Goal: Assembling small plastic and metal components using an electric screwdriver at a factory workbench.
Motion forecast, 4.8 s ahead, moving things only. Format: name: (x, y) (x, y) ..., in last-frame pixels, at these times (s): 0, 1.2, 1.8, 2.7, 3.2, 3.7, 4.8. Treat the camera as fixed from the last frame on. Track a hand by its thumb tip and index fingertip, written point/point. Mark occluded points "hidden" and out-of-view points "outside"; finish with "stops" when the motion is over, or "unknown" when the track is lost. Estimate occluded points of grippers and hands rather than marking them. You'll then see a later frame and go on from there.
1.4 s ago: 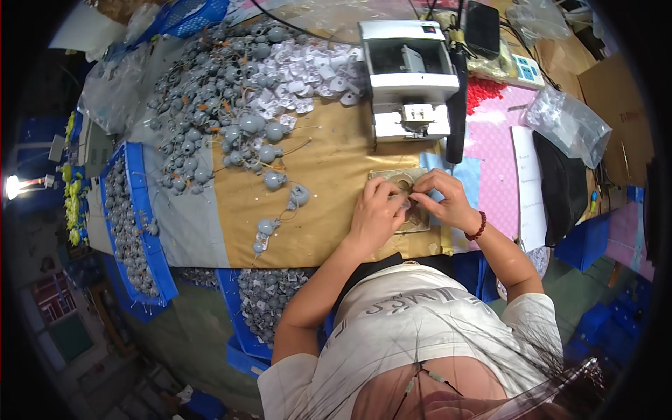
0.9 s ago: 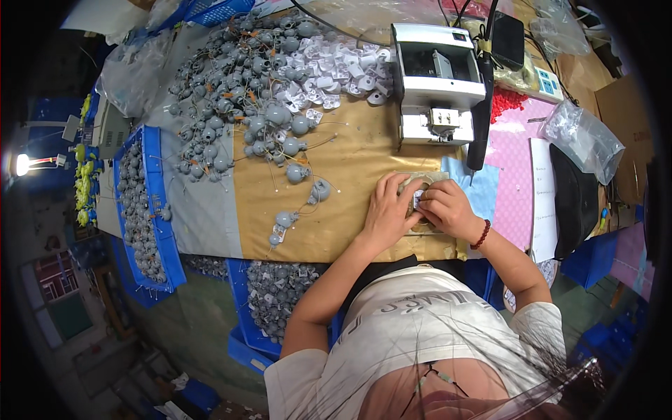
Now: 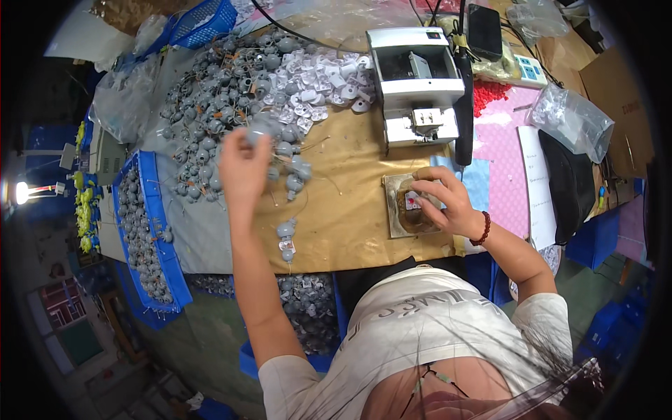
grey ball parts on string: (260, 130) (316, 226) (303, 212) (298, 180) (176, 242) (294, 195) (342, 270)
grey ball parts on string: (300, 170) (332, 181) (342, 224) (346, 70) (357, 74) (359, 127) (340, 143)
left hand: (261, 140)/(243, 130) (315, 221)/(305, 193) (309, 227)/(309, 205) (302, 179)/(299, 168) (172, 240)/(162, 237) (298, 192)/(298, 181) (348, 279)/(351, 273)
right hand: (420, 199)/(414, 183) (375, 187)/(368, 180) (379, 192)/(373, 183) (345, 77)/(345, 54) (353, 81)/(342, 55) (352, 141)/(347, 110) (397, 249)/(380, 239)

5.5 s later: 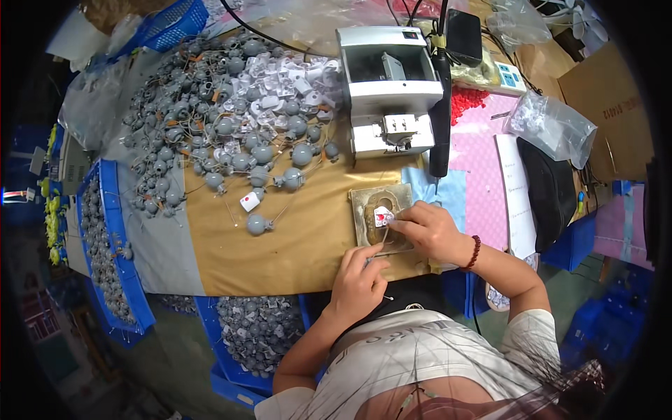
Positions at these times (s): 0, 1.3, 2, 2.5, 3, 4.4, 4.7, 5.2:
black electric screwdriver: (441, 124) (441, 124) (441, 124) (441, 124) (441, 124) (438, 158) (437, 171) (434, 214)
grey ball parts on string: (372, 260) hidden (423, 196) (385, 204) (384, 202) hidden hidden hidden
left hand: (375, 273)/(383, 264) (375, 242)/(384, 216) (375, 239)/(382, 217) (377, 237)/(379, 223) (381, 222)/(380, 208) (380, 222)/(379, 208) (379, 223)/(377, 212) (383, 224)/(378, 205)
right hand: (407, 234)/(395, 225) (440, 213)/(430, 199) (416, 206)/(410, 188) (384, 217)/(397, 201) (433, 131)/(444, 109) (385, 195)/(402, 134) (381, 205)/(395, 148) (381, 230)/(383, 198)

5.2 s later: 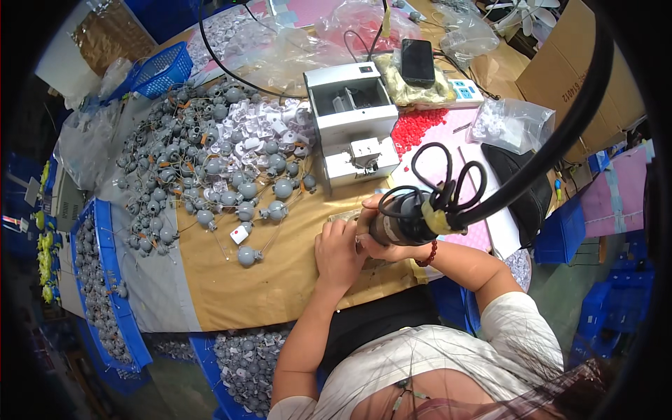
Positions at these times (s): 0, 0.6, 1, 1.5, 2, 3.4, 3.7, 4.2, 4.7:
black electric screwdriver: (404, 218) (418, 131) (404, 144) stops
grey ball parts on string: (277, 211) (277, 211) (277, 211) (277, 211) (277, 211) (277, 211) (277, 211) (284, 222) (294, 241)
left hand: (365, 244)/(357, 226) (360, 242)/(355, 224) (360, 245)/(356, 231) (355, 254)/(351, 238) (275, 331)/(272, 317) (363, 248)/(359, 240) (336, 222)/(329, 206) (265, 227)/(266, 225) (267, 259)/(267, 256)
right hand: (360, 243)/(356, 210) (403, 162)/(415, 135) (365, 214)/(363, 214) (375, 194)/(367, 199) (409, 177)/(401, 167) (390, 218)/(393, 214) (370, 244)/(372, 237) (373, 246)/(365, 236) (309, 247)/(310, 232)

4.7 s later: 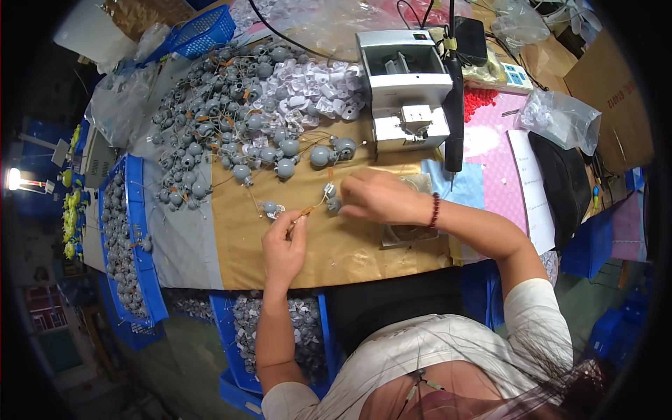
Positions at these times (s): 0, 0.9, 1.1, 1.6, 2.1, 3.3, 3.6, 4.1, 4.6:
grey ball parts on string: (332, 204) (313, 244) (327, 265) (390, 252) (395, 248) (443, 194) (446, 182) (408, 195) (408, 197)
left hand: (302, 219)/(302, 216) (308, 212)/(309, 210) (334, 226)/(340, 220) (403, 255)/(396, 226) (401, 249)/(399, 237) (395, 227)/(404, 207) (397, 225)/(401, 208) (397, 226)/(401, 212) (403, 213)/(404, 191)
right hand: (348, 211)/(350, 195) (328, 207)/(309, 194) (344, 219)/(326, 207) (421, 216)/(414, 210) (420, 223)/(409, 210) (453, 211)/(446, 195) (442, 196)/(441, 177) (410, 205)/(414, 188) (450, 134)/(467, 109)

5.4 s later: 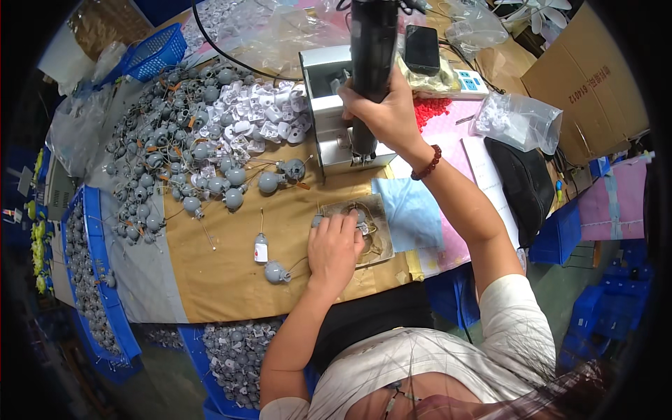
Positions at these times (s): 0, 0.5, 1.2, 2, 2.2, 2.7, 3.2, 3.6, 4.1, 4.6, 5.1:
black electric screwdriver: (372, 63) (395, 157) (406, 219) (407, 132) stops
grey and white toy figure: (265, 258) (265, 258) (265, 258) (265, 258) (265, 258) (265, 258) (265, 258) (256, 299) hidden hidden hidden
small white plastic shell: (361, 227) hidden hidden hidden hidden hidden (359, 237) (230, 336) hidden hidden hidden
grey ball parts on string: (357, 216) hidden hidden (362, 222) (359, 224) (360, 216) (362, 223) (220, 325) hidden hidden hidden
small white plastic shell: hidden hidden hidden hidden hidden hidden hidden hidden hidden (265, 144) (356, 230)
left hand: (356, 235)/(354, 215) (355, 234)/(352, 219) (362, 238)/(355, 214) (358, 238)/(354, 223) (358, 237)/(354, 222) (356, 232)/(356, 215) (354, 241)/(353, 222) (226, 343)/(215, 325) (236, 292)/(228, 278) (274, 158)/(272, 139) (362, 240)/(354, 224)
right hand: (338, 101)/(350, 69) (351, 198)/(361, 137) (360, 239)/(358, 203) (399, 188)/(398, 167) (359, 212)/(357, 205) (363, 177)/(359, 182) (362, 173)/(353, 182) (403, 157)/(389, 164) (437, 138)/(429, 141) (427, 136)/(427, 131) (419, 136)/(421, 131)

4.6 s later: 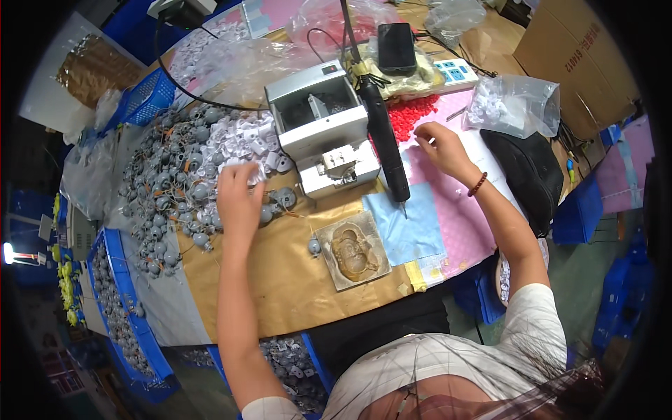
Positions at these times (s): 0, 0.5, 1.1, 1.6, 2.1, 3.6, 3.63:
small white plastic shell: (255, 176) (353, 248) stops
grey ball parts on string: (285, 197) (285, 197) (275, 229) (311, 345) (354, 297) (397, 222) (398, 219)
left hand: (265, 188)/(260, 171) (360, 256)/(349, 242) (263, 226)/(260, 218) (310, 321)/(318, 313) (348, 282)/(356, 270) (349, 268)/(350, 249) (349, 268)/(350, 249)
right hand: (417, 141)/(417, 135) (410, 141)/(411, 136) (360, 254)/(357, 247) (363, 253)/(355, 246) (369, 265)/(360, 258) (396, 231)/(390, 217) (394, 230)/(390, 214)

